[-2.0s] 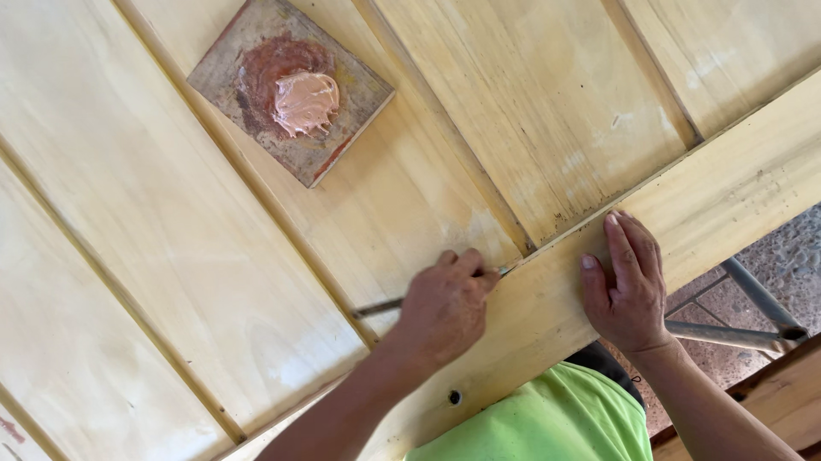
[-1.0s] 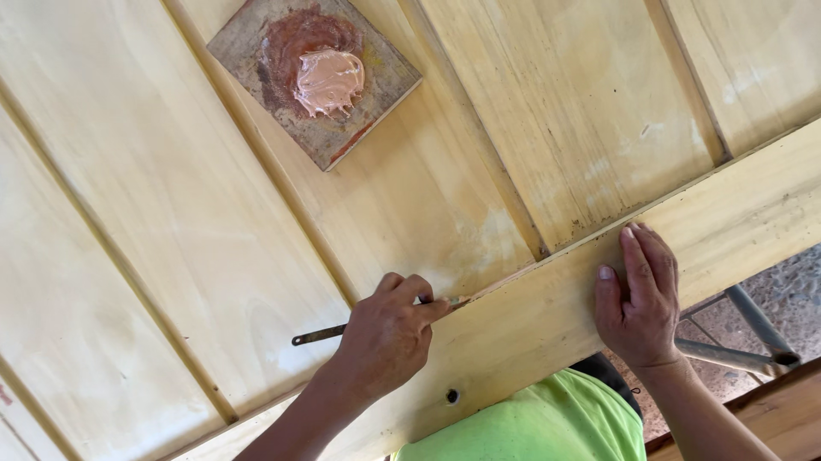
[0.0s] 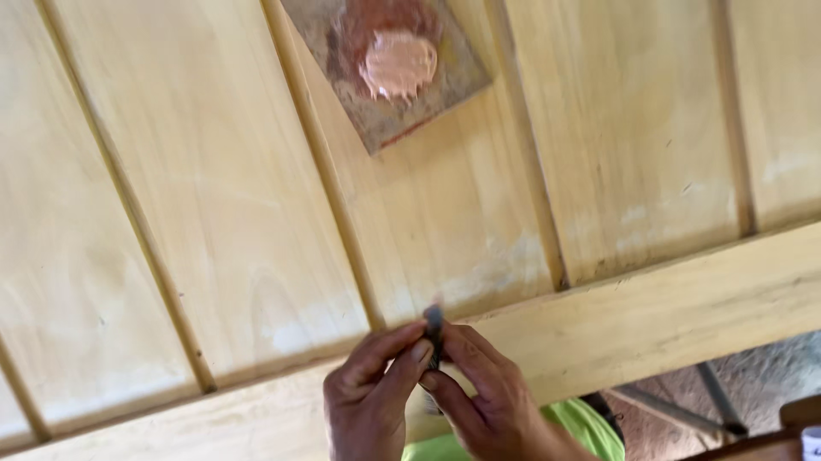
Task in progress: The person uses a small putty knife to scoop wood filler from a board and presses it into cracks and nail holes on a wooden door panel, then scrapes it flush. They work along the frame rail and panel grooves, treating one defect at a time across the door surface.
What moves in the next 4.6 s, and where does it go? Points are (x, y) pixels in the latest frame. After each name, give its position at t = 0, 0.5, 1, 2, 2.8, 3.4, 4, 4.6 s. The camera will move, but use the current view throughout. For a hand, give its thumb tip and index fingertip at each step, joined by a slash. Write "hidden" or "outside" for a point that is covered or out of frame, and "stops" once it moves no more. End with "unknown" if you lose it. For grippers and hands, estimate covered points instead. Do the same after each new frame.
thin metal putty knife: (434, 348) (615, 265) (633, 263) (528, 110) (744, 197) (730, 172) (735, 174) (677, 194)
left hand: (419, 350)/(420, 326) (345, 400)/(330, 383) (342, 400)/(328, 381) (354, 380)/(339, 367) (436, 364)/(394, 359) (436, 340)/(388, 342) stops
right hand: (433, 380)/(435, 330) (551, 300)/(526, 290) (585, 297)/(556, 295) (473, 107)/(456, 94) (688, 236)/(651, 231) (684, 232)/(654, 245) (679, 239)/(645, 254) (629, 250)/(599, 263)

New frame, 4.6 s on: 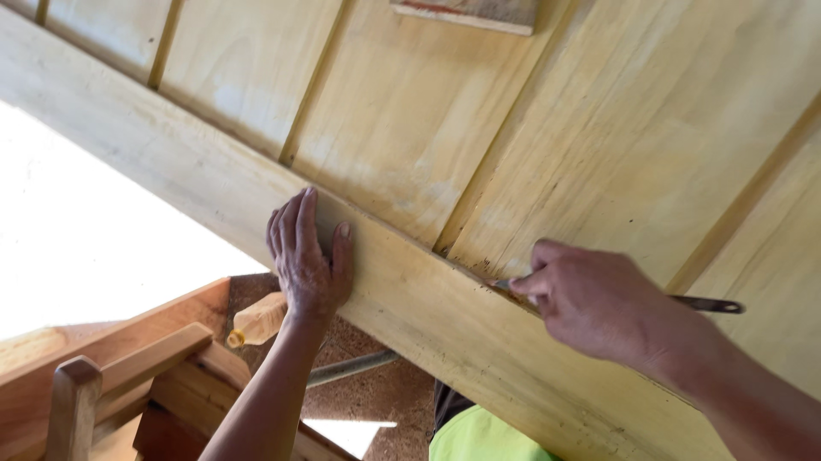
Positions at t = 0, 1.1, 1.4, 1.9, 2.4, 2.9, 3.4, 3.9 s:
thin metal putty knife: (616, 296) (682, 340) (675, 367) (717, 384) (745, 389) (732, 384) (718, 381) (562, 292)
right hand: (534, 300)/(508, 295) (620, 348)/(571, 328) (627, 364)/(580, 326) (660, 389)/(608, 365) (632, 370)/(591, 356) (664, 378)/(626, 362) (636, 368)/(589, 344) (517, 290)/(486, 270)

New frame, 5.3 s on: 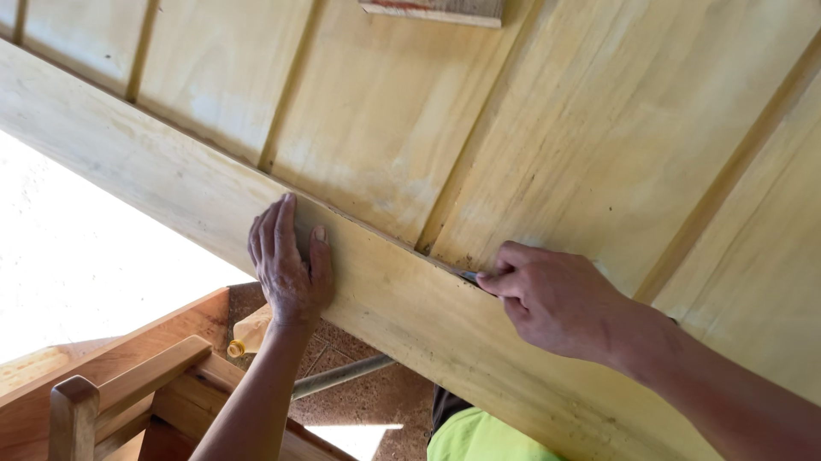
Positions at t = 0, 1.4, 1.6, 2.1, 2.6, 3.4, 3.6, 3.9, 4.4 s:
thin metal putty knife: (567, 298) (572, 311) (667, 370) (544, 102) (542, 92) (461, 200) (479, 259) (486, 267) (490, 272)
left hand: (316, 229)/(287, 195) (311, 234)/(285, 201) (313, 236)/(287, 203) (350, 253)/(323, 210) (384, 260)/(360, 222) (469, 218)/(487, 203) (510, 283)/(535, 285) (506, 301)/(532, 313) (518, 311)/(539, 322)
right hand: (515, 298)/(484, 287) (521, 316)/(492, 301) (617, 371)/(581, 348) (511, 85)/(498, 59) (497, 59)/(490, 39) (530, 308)/(601, 278) (682, 417)/(774, 434) (659, 415)/(740, 435) (670, 419)/(732, 433)

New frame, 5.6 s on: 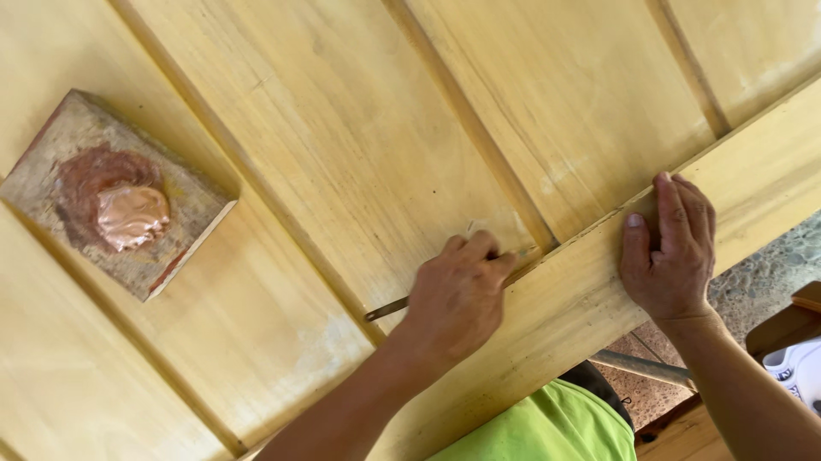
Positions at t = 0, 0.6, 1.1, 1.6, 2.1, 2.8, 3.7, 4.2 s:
thin metal putty knife: (446, 288) (400, 318) (429, 304) (378, 343) (349, 273) (276, 175) (725, 117) (656, 117)
left hand: (492, 291)/(508, 278) (450, 317)/(471, 300) (477, 302)/(495, 282) (422, 336)/(441, 309) (339, 390)/(312, 370) (373, 388)/(336, 383) (445, 359)/(399, 372) (424, 350)/(373, 364)
right hand: (639, 216)/(664, 179) (642, 217)/(654, 184) (646, 218)/(655, 185) (654, 226)/(668, 192) (346, 278)/(313, 238) (237, 195)/(219, 187) (659, 165)/(618, 169) (637, 157)/(594, 180)

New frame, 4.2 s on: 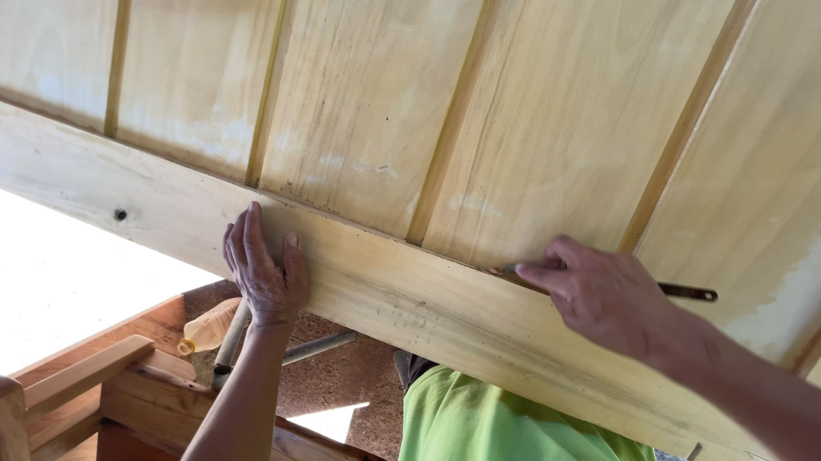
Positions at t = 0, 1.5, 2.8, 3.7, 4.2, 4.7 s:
thin metal putty knife: (605, 282) (608, 251) (546, 250) (619, 277) (606, 261) (624, 293)
left hand: (291, 234)/(251, 201) (299, 226)/(257, 195) stops
right hand: (562, 291)/(524, 275) (533, 276)/(502, 271) (490, 262)/(468, 252) (554, 286)/(524, 283) (550, 281)/(514, 269) (572, 295)/(533, 281)

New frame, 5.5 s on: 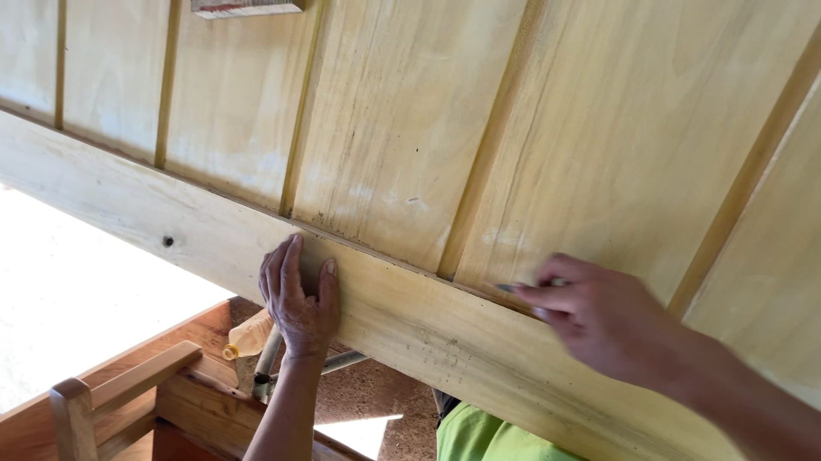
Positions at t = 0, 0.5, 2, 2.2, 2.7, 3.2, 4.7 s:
thin metal putty knife: (609, 314) (719, 361) (494, 139) (489, 134) (402, 170) (451, 265) (512, 273)
left hand: (331, 257)/(298, 230) (333, 249)/(300, 223) (364, 173)/(359, 142) (378, 170)/(370, 135) (367, 179)/(386, 162) (480, 283)/(508, 280) (544, 318)/(565, 326)
right hand: (539, 310)/(508, 290) (673, 367)/(631, 348) (443, 118)/(435, 98) (437, 112)/(429, 91) (378, 162)/(371, 117) (690, 392)/(797, 405) (707, 405)/(794, 408)

